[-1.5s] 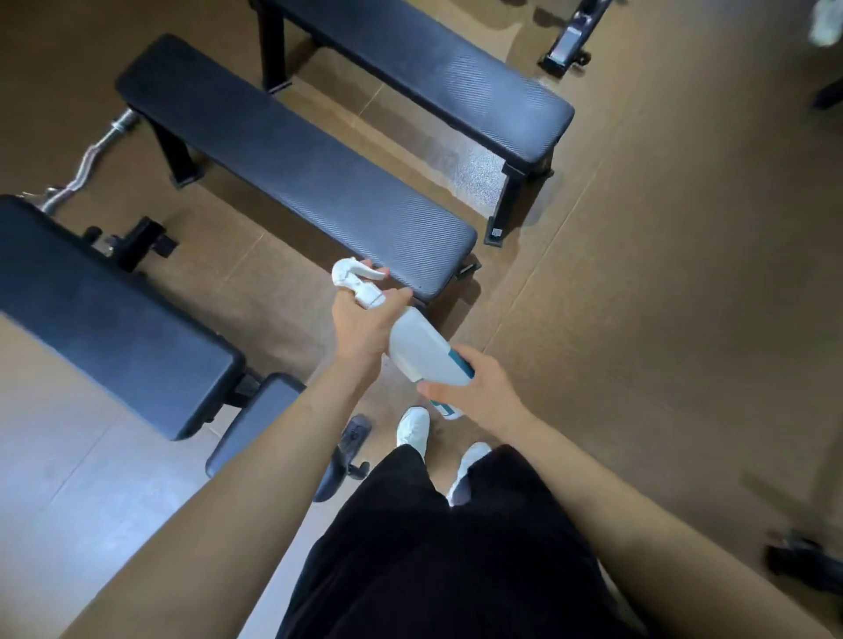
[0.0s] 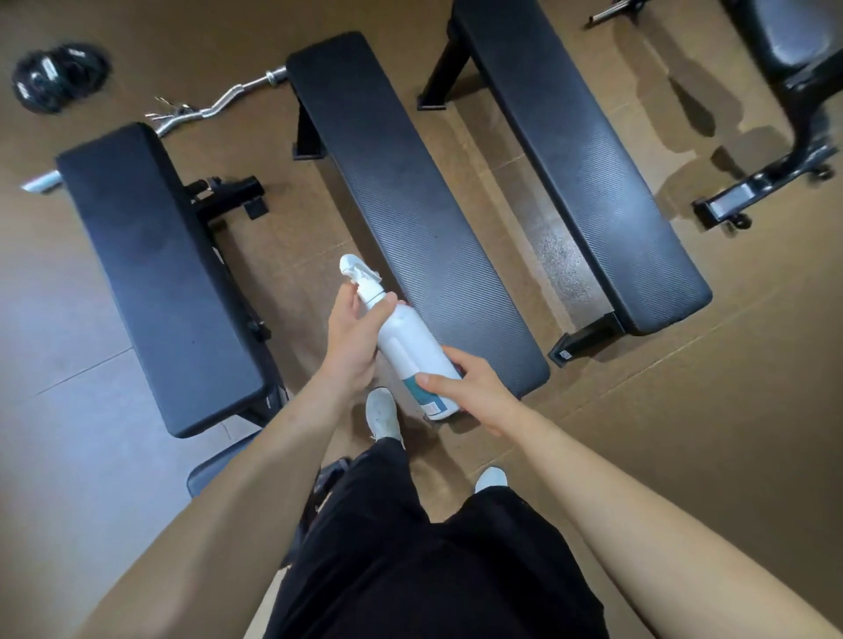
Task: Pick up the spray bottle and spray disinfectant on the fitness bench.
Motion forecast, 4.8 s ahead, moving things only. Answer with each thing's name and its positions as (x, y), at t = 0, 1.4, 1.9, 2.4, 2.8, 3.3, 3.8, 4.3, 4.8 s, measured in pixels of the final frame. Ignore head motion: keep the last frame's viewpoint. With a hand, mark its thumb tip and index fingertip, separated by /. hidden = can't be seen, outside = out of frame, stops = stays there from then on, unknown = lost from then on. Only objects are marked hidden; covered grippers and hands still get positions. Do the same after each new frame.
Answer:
white spray bottle with teal label: (408, 345) (280, 82) (319, 136) (436, 295) (498, 401) (553, 486) (688, 500) (825, 427) (830, 322)
left hand: (399, 297)/(384, 287) (262, 32)/(264, 55) (305, 97)/(305, 106) (420, 253)/(415, 255) (479, 353)/(470, 352) (538, 437)/(532, 431) (677, 454)/(659, 446) (827, 382)/(793, 370) (806, 282)/(793, 281)
right hand: (418, 376)/(422, 353) (279, 84)/(289, 90) (325, 148)/(330, 151) (448, 317)/(447, 320) (519, 426)/(511, 416) (574, 520)/(563, 491) (720, 537)/(691, 511) outside/(823, 437) outside/(837, 333)

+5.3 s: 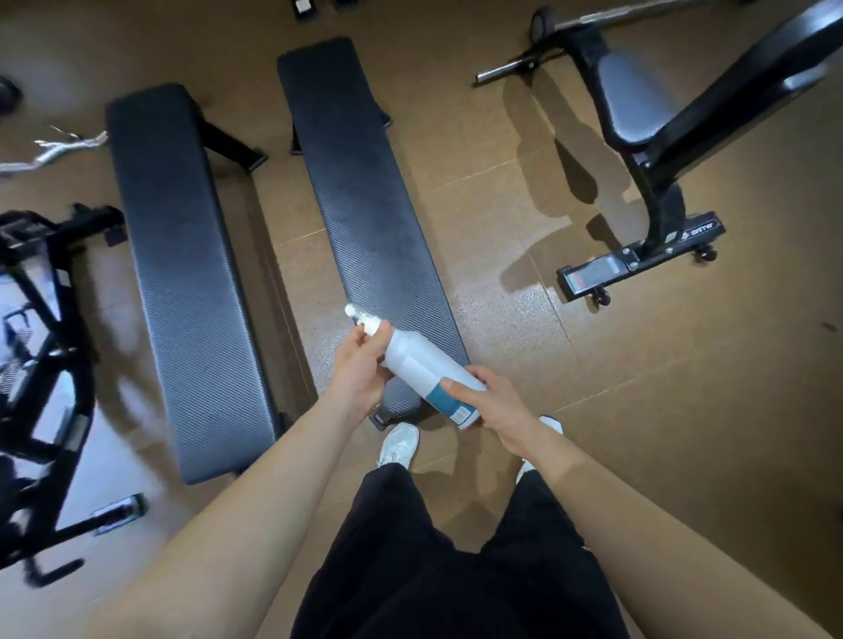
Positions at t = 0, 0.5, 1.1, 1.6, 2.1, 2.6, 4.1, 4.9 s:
white spray bottle with teal label: (421, 366) (517, 349) (502, 261) (467, 173) (445, 57) (386, 4) outside (483, 169)
left hand: (390, 326)/(388, 323) (470, 322)/(454, 328) (444, 254)/(440, 256) (417, 173)/(417, 177) (398, 56)/(405, 61) (342, 2)/(345, 15) (363, 11)/(363, 21) (473, 216)/(465, 221)
right hand: (441, 382)/(451, 377) (561, 362)/(554, 338) (542, 263)/(534, 245) (506, 166)/(496, 157) (476, 48)/(464, 50) outside outside (505, 126)/(477, 138)

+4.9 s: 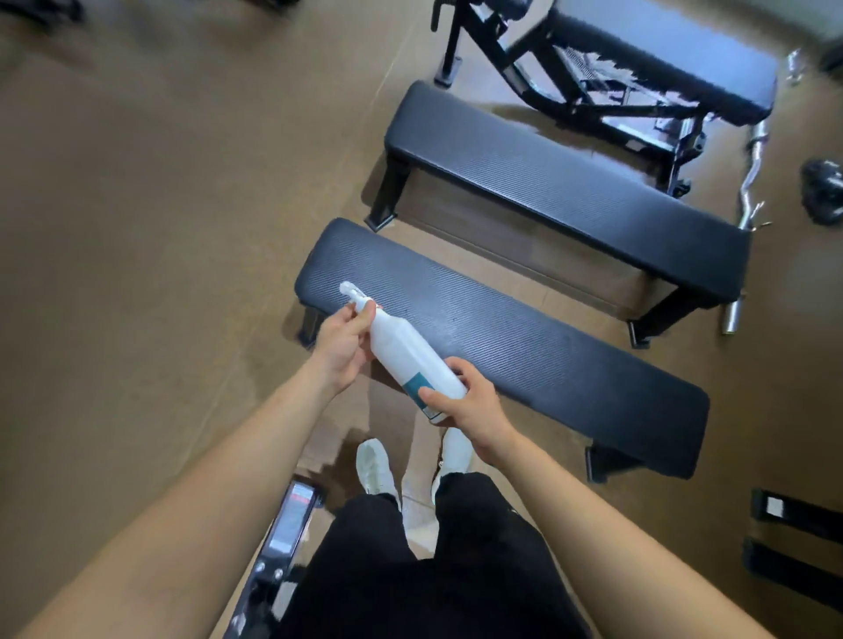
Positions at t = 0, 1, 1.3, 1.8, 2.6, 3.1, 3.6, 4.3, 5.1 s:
white spray bottle with teal label: (404, 353) (320, 137) (251, 79) (198, 14) outside outside outside outside outside
left hand: (373, 305)/(379, 307) (334, 154)/(327, 150) (248, 89)/(258, 90) (175, 24)/(209, 12) outside outside outside outside outside
right hand: (419, 396)/(436, 374) (318, 174)/(329, 163) (278, 80)/(302, 95) outside (406, 5)/(409, 26) outside outside outside outside

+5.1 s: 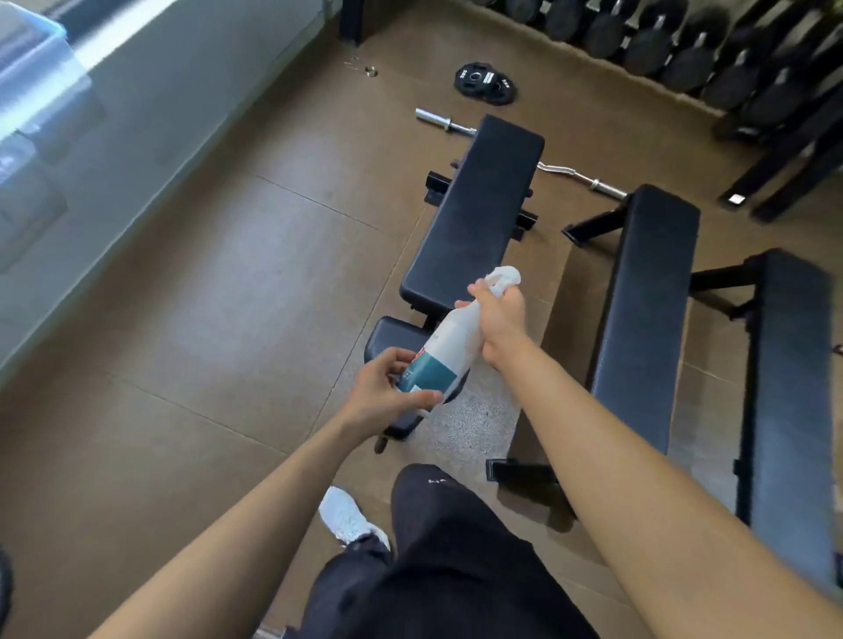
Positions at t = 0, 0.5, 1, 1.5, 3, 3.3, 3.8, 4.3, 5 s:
white spray bottle with teal label: (452, 345) (446, 257) (446, 166) (427, 87) outside outside outside outside outside
left hand: (442, 398)/(421, 364) (416, 270)/(412, 245) (414, 158)/(414, 140) (385, 58)/(390, 56) outside outside outside outside outside
right hand: (478, 283)/(484, 281) (489, 209)/(491, 216) (486, 111)/(493, 124) (462, 29)/(465, 48) outside outside outside outside outside

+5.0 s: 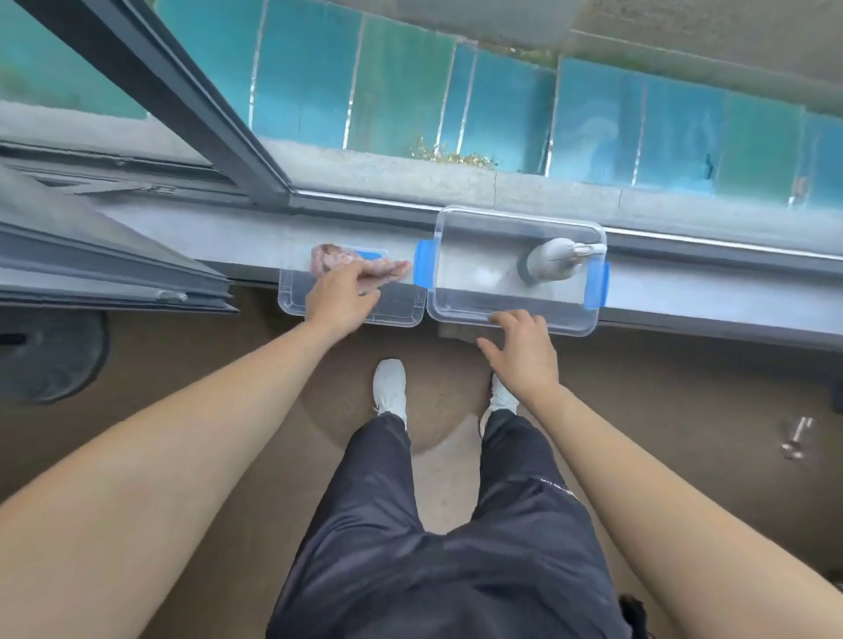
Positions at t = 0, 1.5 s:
pink cloth: (356, 266) (472, 273)
left hand: (378, 287)/(374, 271) (442, 243)/(450, 231)
right hand: (483, 338)/(493, 317) (537, 285)/(539, 285)

